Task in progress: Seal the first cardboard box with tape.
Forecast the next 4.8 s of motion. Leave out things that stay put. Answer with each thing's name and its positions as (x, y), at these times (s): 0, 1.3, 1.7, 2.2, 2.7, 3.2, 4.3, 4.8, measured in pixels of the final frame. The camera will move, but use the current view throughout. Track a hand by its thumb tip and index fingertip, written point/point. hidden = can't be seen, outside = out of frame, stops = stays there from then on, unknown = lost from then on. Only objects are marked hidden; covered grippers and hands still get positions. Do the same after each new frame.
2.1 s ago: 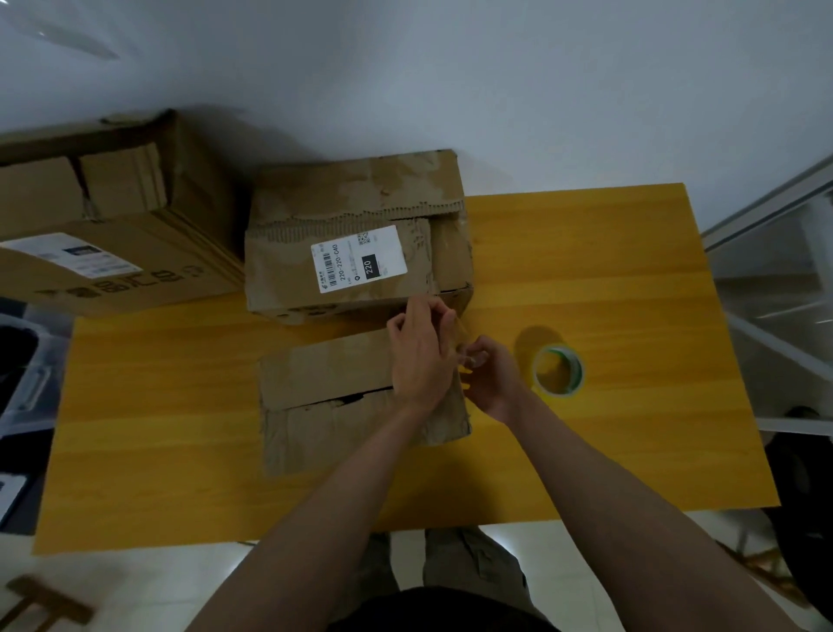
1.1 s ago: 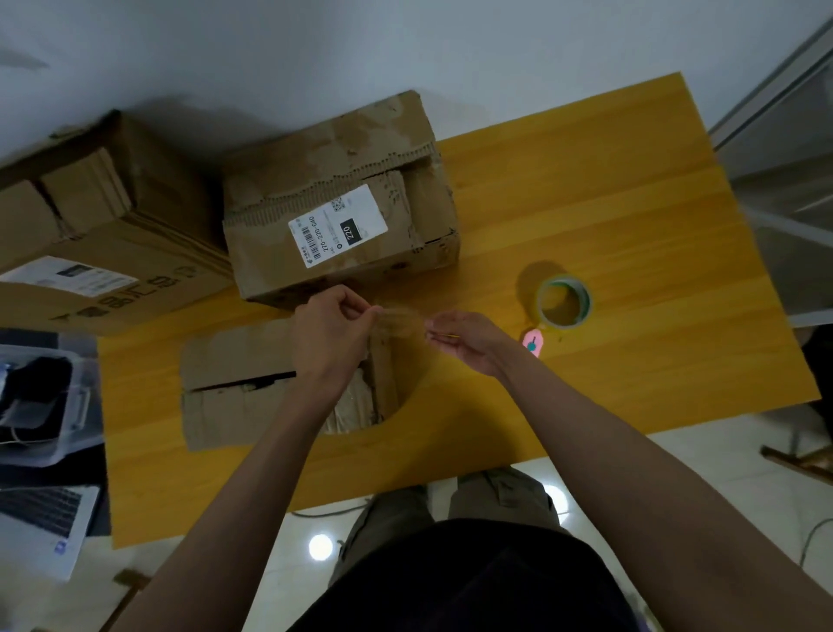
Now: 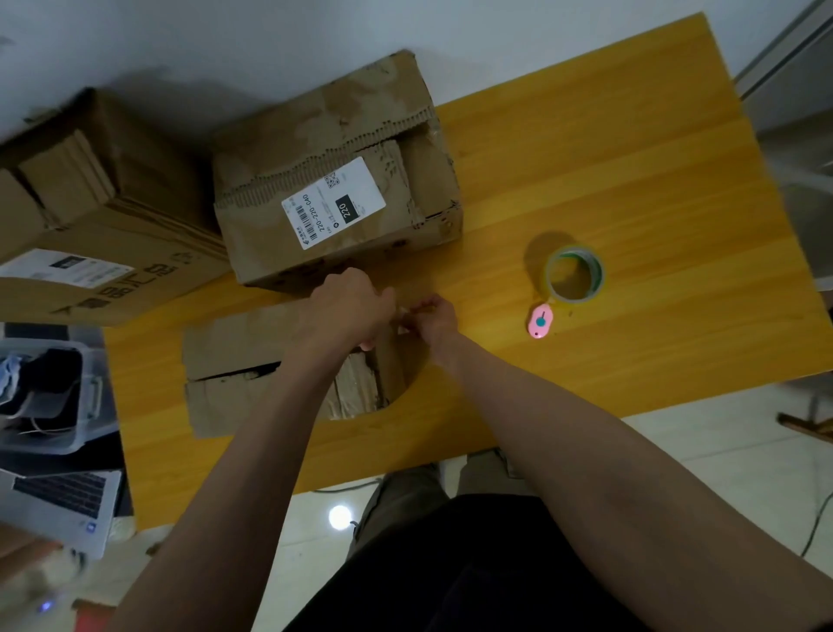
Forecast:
small brown cardboard box: (284, 366) (284, 366) (284, 366) (284, 366) (268, 369) (270, 365) (274, 364) (310, 350)
left hand: (387, 286)/(382, 320) (375, 285)/(371, 317) (376, 285)/(372, 320) (385, 329)/(362, 268) (337, 432)/(323, 291) (336, 427)/(325, 291) (343, 429)/(335, 297) (327, 426)/(281, 275)
right hand: (400, 324)/(414, 311) (366, 344)/(369, 326) (373, 329)/(376, 329) (372, 335)/(378, 337) (355, 338)/(354, 309) (374, 313)/(347, 324) (374, 320)/(361, 328) (349, 292)/(400, 251)

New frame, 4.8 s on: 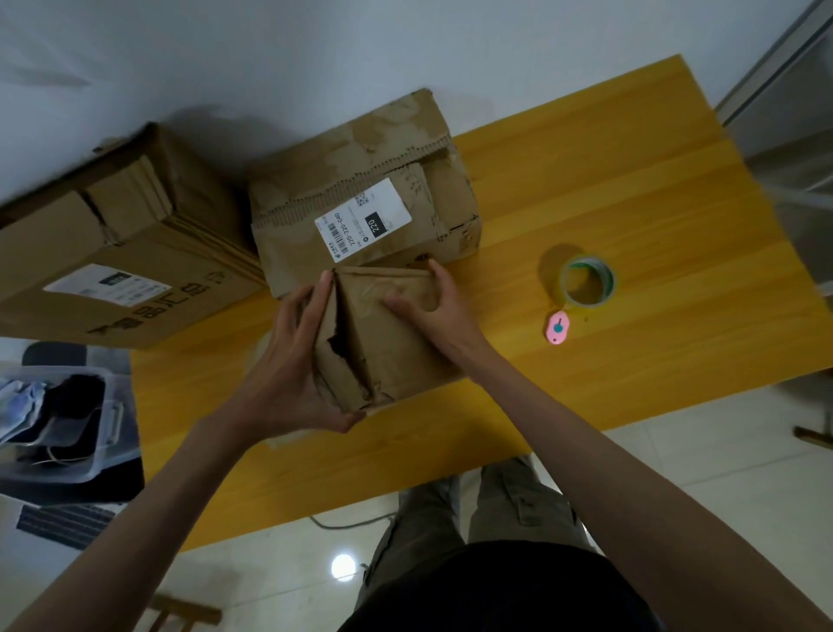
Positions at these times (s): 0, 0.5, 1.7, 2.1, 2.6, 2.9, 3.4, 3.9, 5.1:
small brown cardboard box: (349, 349) (352, 349) (387, 341) (388, 341) (388, 350) stops
yellowish packing tape roll: (586, 281) (586, 281) (589, 278) (547, 244) (409, 222) (389, 233) (390, 280) (373, 254) (345, 257)
left hand: (372, 415)/(329, 274) (360, 411)/(308, 276) (469, 378)/(455, 265) (493, 341)/(439, 242) (383, 202)/(383, 205) (351, 212)/(355, 218) (324, 236)/(321, 255) (356, 252)/(316, 174) (319, 245)/(299, 241)
right hand: (388, 292)/(428, 259) (344, 308)/(375, 255) (602, 312)/(596, 301) (552, 260)/(560, 249) (408, 243)/(415, 243) (378, 257)/(390, 258) (392, 302)/(389, 285) (373, 282)/(374, 252) (358, 284)/(357, 255)

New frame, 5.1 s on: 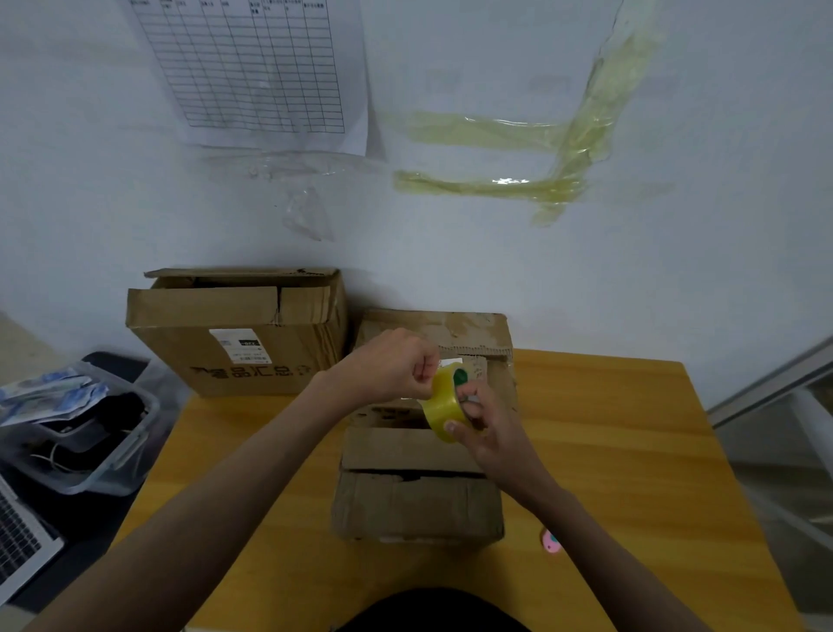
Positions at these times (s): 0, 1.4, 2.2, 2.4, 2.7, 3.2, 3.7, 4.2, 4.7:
yellowish packing tape roll: (446, 401) (467, 396) (463, 396) (462, 395) (463, 395) (459, 401) (462, 388) (461, 403) (467, 390)
left hand: (430, 387)/(425, 381) (447, 374)/(459, 361) (467, 409)/(463, 372) (467, 403)/(462, 368) (464, 398)/(462, 367) (451, 403)/(454, 367) (455, 391)/(450, 362) (451, 403)/(446, 382) (452, 373)/(463, 384)
right hand: (445, 422)/(453, 403) (473, 400)/(468, 378) (460, 414)/(463, 397) (457, 412)/(461, 394) (455, 408)/(461, 390) (449, 414)/(460, 398) (452, 405)/(463, 386) (453, 420)/(461, 400) (450, 419)/(459, 384)

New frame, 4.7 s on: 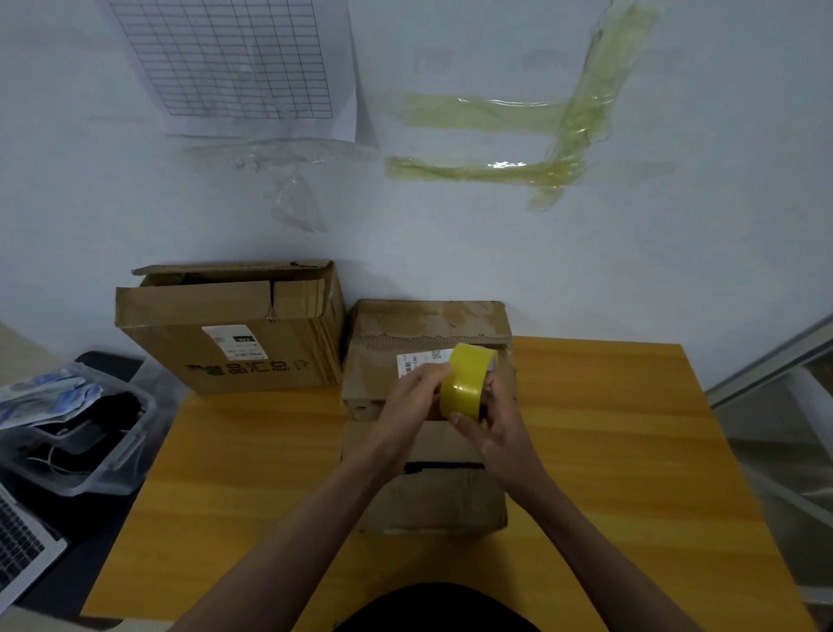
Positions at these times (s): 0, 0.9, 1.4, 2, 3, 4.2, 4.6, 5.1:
yellowish packing tape roll: (467, 382) (466, 390) (464, 391) (485, 380) (472, 403) (480, 413) (475, 444) (495, 446)
left hand: (451, 365)/(463, 376) (449, 402)/(463, 393) (446, 390)/(458, 391) (456, 376)/(456, 362) (460, 413)/(445, 403) (447, 343)/(437, 347) (450, 378)/(444, 357) (467, 385)/(471, 366)
right hand: (450, 412)/(459, 377) (451, 425)/(460, 393) (451, 429)/(462, 405) (468, 412)/(482, 388) (458, 427)/(469, 404) (471, 401)/(473, 415) (461, 453)/(471, 452) (476, 434)/(483, 447)

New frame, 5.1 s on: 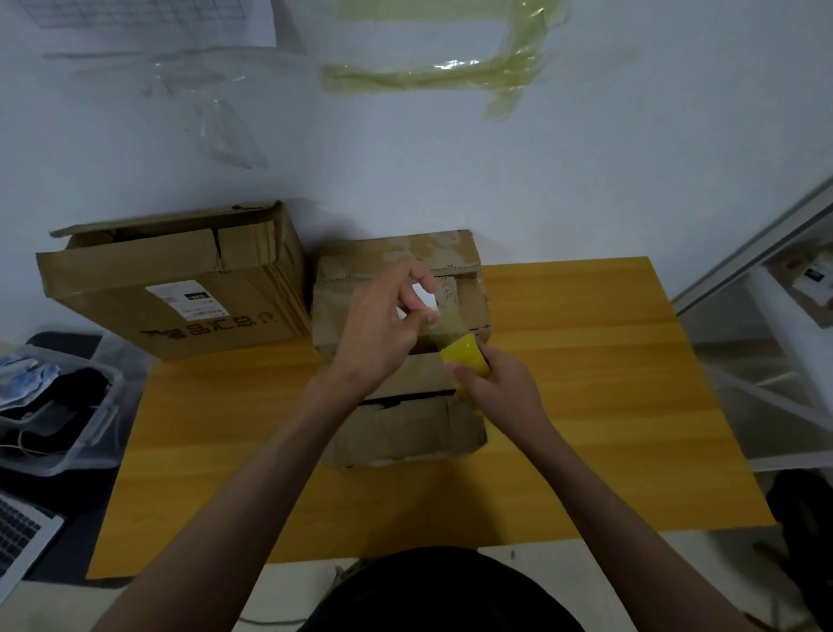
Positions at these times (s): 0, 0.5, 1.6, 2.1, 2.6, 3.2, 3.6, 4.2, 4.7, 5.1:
yellowish packing tape roll: (466, 369) (508, 414) (467, 511) (458, 516) (460, 512) (469, 515) (464, 517) (469, 521) (468, 519) (477, 516)
left hand: (431, 310)/(432, 290) (433, 329)/(435, 309) (453, 398)/(445, 394) (452, 399)/(450, 400) (449, 396)/(445, 397) (451, 399)/(448, 399) (452, 406)/(449, 405) (457, 421)/(456, 423) (463, 420)/(461, 423) (468, 419)/(469, 413)
right hand: (446, 359)/(455, 372) (488, 395)/(496, 415) (456, 482)/(450, 499) (443, 483)/(443, 505) (447, 482)/(449, 506) (465, 494)/(470, 515) (460, 496)/(458, 516) (463, 500)/(456, 517) (464, 463)/(451, 511) (482, 438)/(466, 491)

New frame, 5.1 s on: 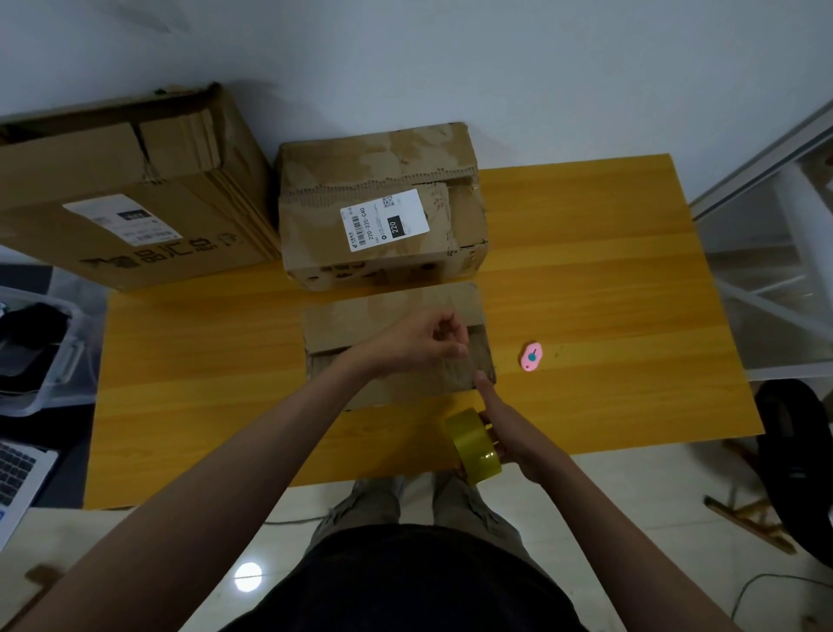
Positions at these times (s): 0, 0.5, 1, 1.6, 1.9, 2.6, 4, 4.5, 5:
small brown cardboard box: (397, 345) (397, 345) (400, 342) (402, 341) (402, 341) (404, 342) (388, 344) (372, 368) (353, 384)
yellowish packing tape roll: (472, 446) (461, 444) (462, 439) (464, 433) (463, 431) (458, 418) (479, 377) (442, 347) (344, 329)
left hand: (463, 349)/(464, 343) (453, 335)/(450, 332) (453, 337)/(448, 334) (454, 330)/(446, 320) (450, 326)/(429, 293) (429, 399)/(465, 319) (432, 366)/(416, 272) (383, 354)/(341, 280) (308, 338)/(334, 352)
right hand: (478, 368)/(461, 420) (449, 396)/(445, 418) (450, 396)/(454, 426) (457, 395)/(474, 429) (454, 395)/(464, 433) (457, 392)/(466, 423) (471, 400)/(486, 370) (436, 356)/(447, 325) (363, 344)/(364, 312)

